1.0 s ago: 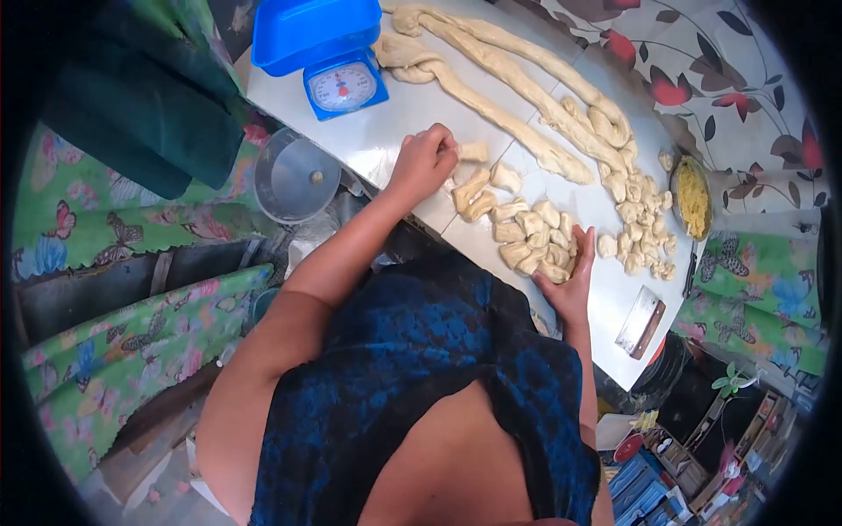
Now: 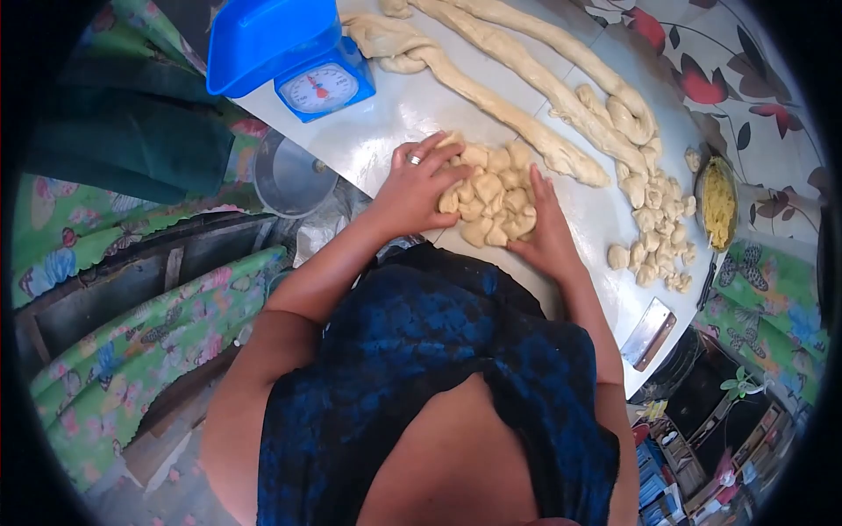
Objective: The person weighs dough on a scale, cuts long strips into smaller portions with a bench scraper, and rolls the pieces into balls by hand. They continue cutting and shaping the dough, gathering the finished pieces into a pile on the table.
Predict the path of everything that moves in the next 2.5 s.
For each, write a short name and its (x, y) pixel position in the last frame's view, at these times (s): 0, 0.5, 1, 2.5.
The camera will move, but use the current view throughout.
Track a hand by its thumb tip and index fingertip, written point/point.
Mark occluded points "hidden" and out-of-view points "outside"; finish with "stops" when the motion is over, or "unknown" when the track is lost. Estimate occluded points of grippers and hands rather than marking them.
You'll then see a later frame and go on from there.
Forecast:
pile of large cut dough pieces: (489, 192) (433, 145) (443, 149) (432, 146)
metal bench scraper with brown handle: (649, 334) (649, 334) (648, 329) (619, 309)
left hand: (449, 214)/(470, 168) (396, 159)/(400, 124) (411, 155)/(399, 124) (350, 126)/(350, 113)
right hand: (503, 242)/(532, 166) (462, 194)/(473, 115) (654, 303)/(681, 306) (615, 314)/(643, 306)

